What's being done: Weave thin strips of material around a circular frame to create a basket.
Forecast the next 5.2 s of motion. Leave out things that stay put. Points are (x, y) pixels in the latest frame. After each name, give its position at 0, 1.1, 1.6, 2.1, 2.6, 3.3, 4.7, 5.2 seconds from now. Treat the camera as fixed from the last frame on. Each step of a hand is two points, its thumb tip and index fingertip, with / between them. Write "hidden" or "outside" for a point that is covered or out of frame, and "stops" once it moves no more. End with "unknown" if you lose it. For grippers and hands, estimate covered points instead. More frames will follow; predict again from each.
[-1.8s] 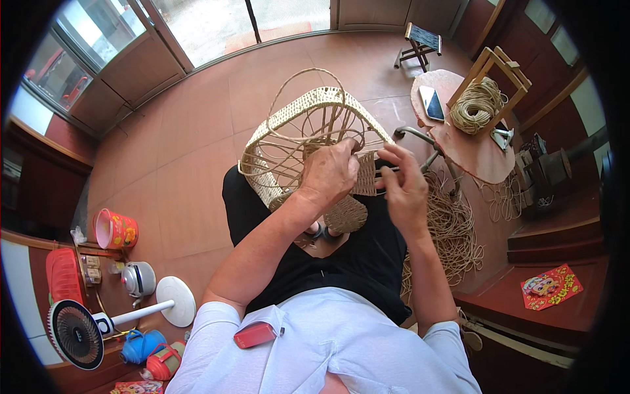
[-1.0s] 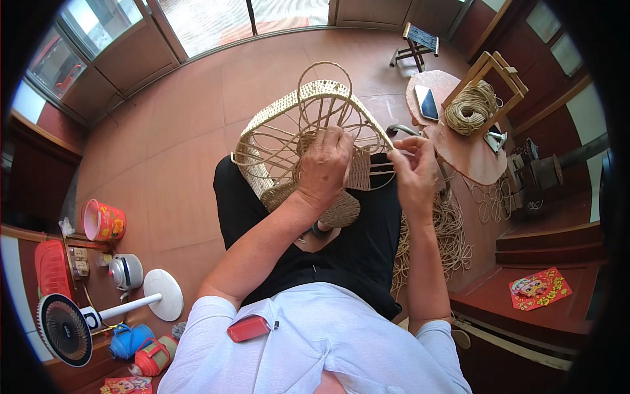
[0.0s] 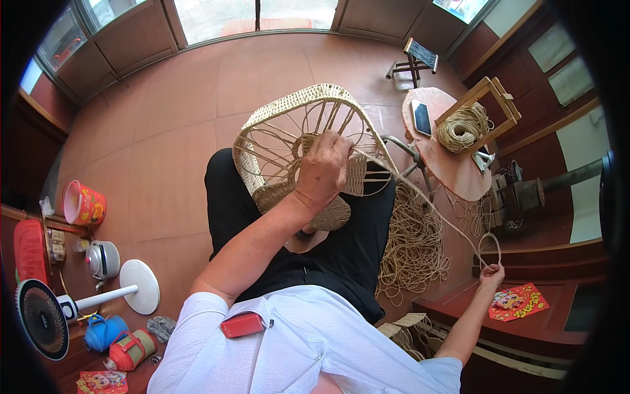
woven basket frame: (310, 156) (320, 155) (310, 154) (322, 151) stops
tan weaving cord: (433, 209) (377, 145) (433, 202) (366, 143) (366, 150) (312, 124) (210, 144) (194, 178)
left hand: (349, 152)/(351, 147) (353, 161)/(352, 150) (357, 145)/(352, 143) (348, 135)/(342, 134) (335, 137)/(346, 123) (268, 118)/(272, 100) (137, 152)/(141, 147) (112, 202)/(111, 199)
right hand: (498, 261)/(497, 263) (383, 159)/(388, 144) (491, 247)/(490, 249) (355, 172)/(357, 148) (330, 166)/(335, 148) (318, 164)/(321, 136) (295, 143)/(296, 136) (305, 132)/(310, 133)

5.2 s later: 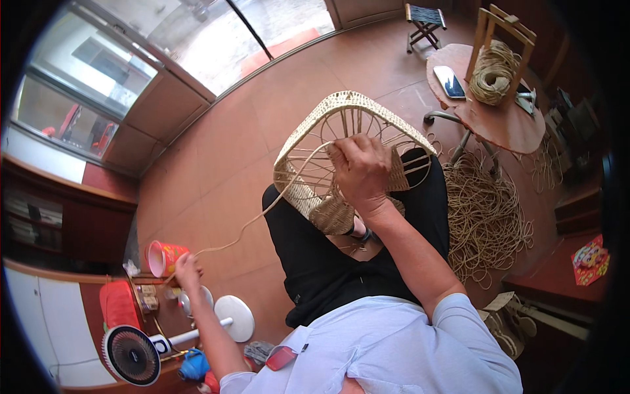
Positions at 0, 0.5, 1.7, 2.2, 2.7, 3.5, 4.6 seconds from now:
tan weaving cord: (258, 217) (292, 166) (214, 180) (309, 151) (312, 139) (393, 92) (477, 150)
left hand: (188, 257)/(187, 255) (310, 182)/(310, 172) (125, 238)/(124, 230) (335, 147)/(332, 143) (346, 157)/(345, 155) (378, 142)/(372, 143) (384, 151)/(382, 149)
right hand: (328, 149)/(333, 149) (330, 152)/(331, 148) (336, 146)/(345, 145) (345, 135)/(353, 134) (350, 139)/(349, 121) (407, 141)/(414, 129) (551, 154)/(555, 158)

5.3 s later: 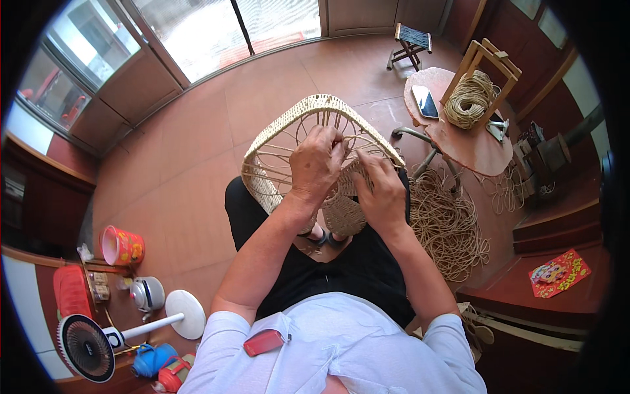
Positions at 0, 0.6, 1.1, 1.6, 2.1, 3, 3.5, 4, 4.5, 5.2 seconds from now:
tan weaving cord: (362, 150) (360, 149) (358, 147) (281, 123) (306, 69) (252, 156) (190, 189) (265, 155) (262, 157) (277, 189)
left hand: (343, 141)/(338, 140) (338, 134)/(334, 126) (330, 141)/(330, 128) (223, 113)/(229, 112) (293, 95)/(291, 87) (193, 166)/(195, 160) (96, 223)/(98, 215) (271, 195)/(275, 196) (292, 155)/(281, 115) (268, 226)/(261, 193)
right hand: (359, 174)/(360, 153) (332, 160)/(334, 150) (333, 161)/(335, 147) (317, 170)/(311, 142) (309, 170)/(306, 143) (314, 164)/(314, 144) (299, 147)/(303, 144) (304, 143)/(309, 141) (305, 156)/(302, 142) (293, 165)/(293, 148)

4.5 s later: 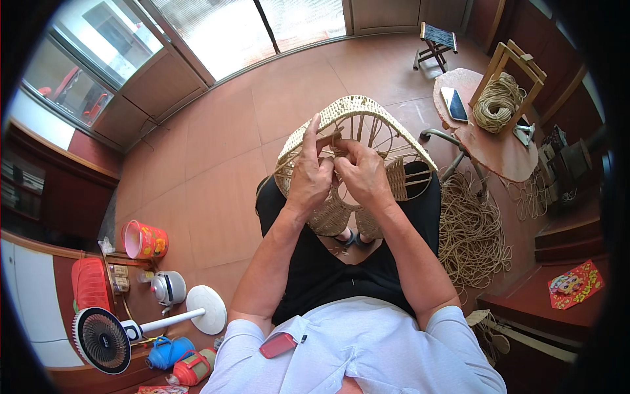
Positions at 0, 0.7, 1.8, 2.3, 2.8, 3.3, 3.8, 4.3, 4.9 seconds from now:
tan weaving cord: (295, 158) (315, 192) (397, 181) (398, 167) (406, 169) (444, 134) (407, 114) (421, 165) (426, 102)
left hand: (327, 157)/(315, 116) (304, 230)/(300, 196) (356, 140)/(346, 145) (358, 155)/(357, 154) (361, 155)/(358, 148) (385, 146)/(376, 147) (383, 162)/(382, 153) (394, 158)/(390, 149) (386, 145)/(383, 142)
right hand: (340, 158)/(336, 144) (328, 167)/(329, 150) (367, 136)/(364, 119) (358, 142)/(351, 121) (407, 151)/(408, 147) (513, 158)/(515, 151) (395, 155)/(405, 129) (449, 167)/(451, 160) (453, 184)/(452, 172)

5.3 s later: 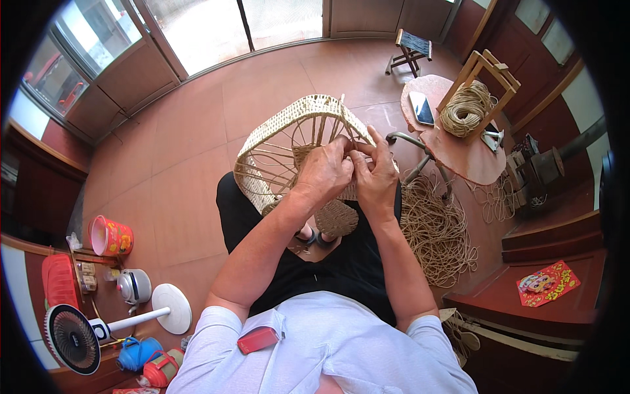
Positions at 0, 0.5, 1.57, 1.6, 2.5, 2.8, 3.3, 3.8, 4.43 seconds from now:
tan weaving cord: (345, 116) (407, 164) (367, 141) (367, 141) (310, 126) (290, 115) (319, 121) (297, 140) (199, 176)
left hand: (348, 160)/(346, 149) (358, 157)/(355, 152) (331, 136)/(336, 124) (331, 137)/(336, 125) (262, 127)/(262, 119) (273, 80)/(284, 73) (281, 141)/(275, 109) (269, 137)/(261, 123) (96, 215)/(95, 192)
right hand: (356, 154)/(369, 128) (457, 170)/(463, 165) (330, 161)/(331, 145) (330, 161)/(331, 146) (314, 166)/(310, 141) (303, 169)/(303, 138) (297, 164)/(297, 141) (301, 163)/(302, 143) (296, 144)/(299, 140)

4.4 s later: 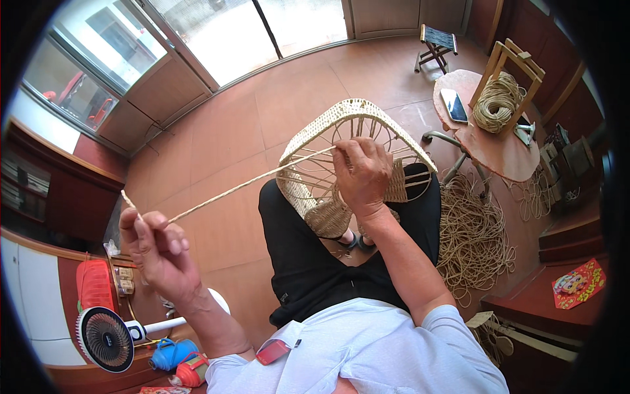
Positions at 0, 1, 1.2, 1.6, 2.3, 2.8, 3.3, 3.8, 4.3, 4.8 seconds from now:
tan weaving cord: (241, 185) (327, 158) (327, 158) (334, 176) (394, 148) (382, 89) (392, 159) (380, 191) (395, 146) (439, 176)
left hand: (138, 226)/(136, 204) (319, 161)/(308, 129) (318, 153)/(307, 128) (342, 194)/(346, 174) (349, 143)/(343, 145) (355, 155)/(356, 152) (370, 156)/(369, 148) (388, 153)/(382, 153) (385, 166)/(384, 154) (391, 154)/(388, 148)
right hand: (335, 150)/(338, 146) (337, 156)/(338, 148) (337, 159)/(335, 149) (336, 163)/(340, 152) (374, 144)/(371, 132) (366, 142)/(356, 108) (420, 159)/(422, 151) (417, 160)/(419, 135) (400, 149)/(410, 139) (460, 183)/(470, 176)

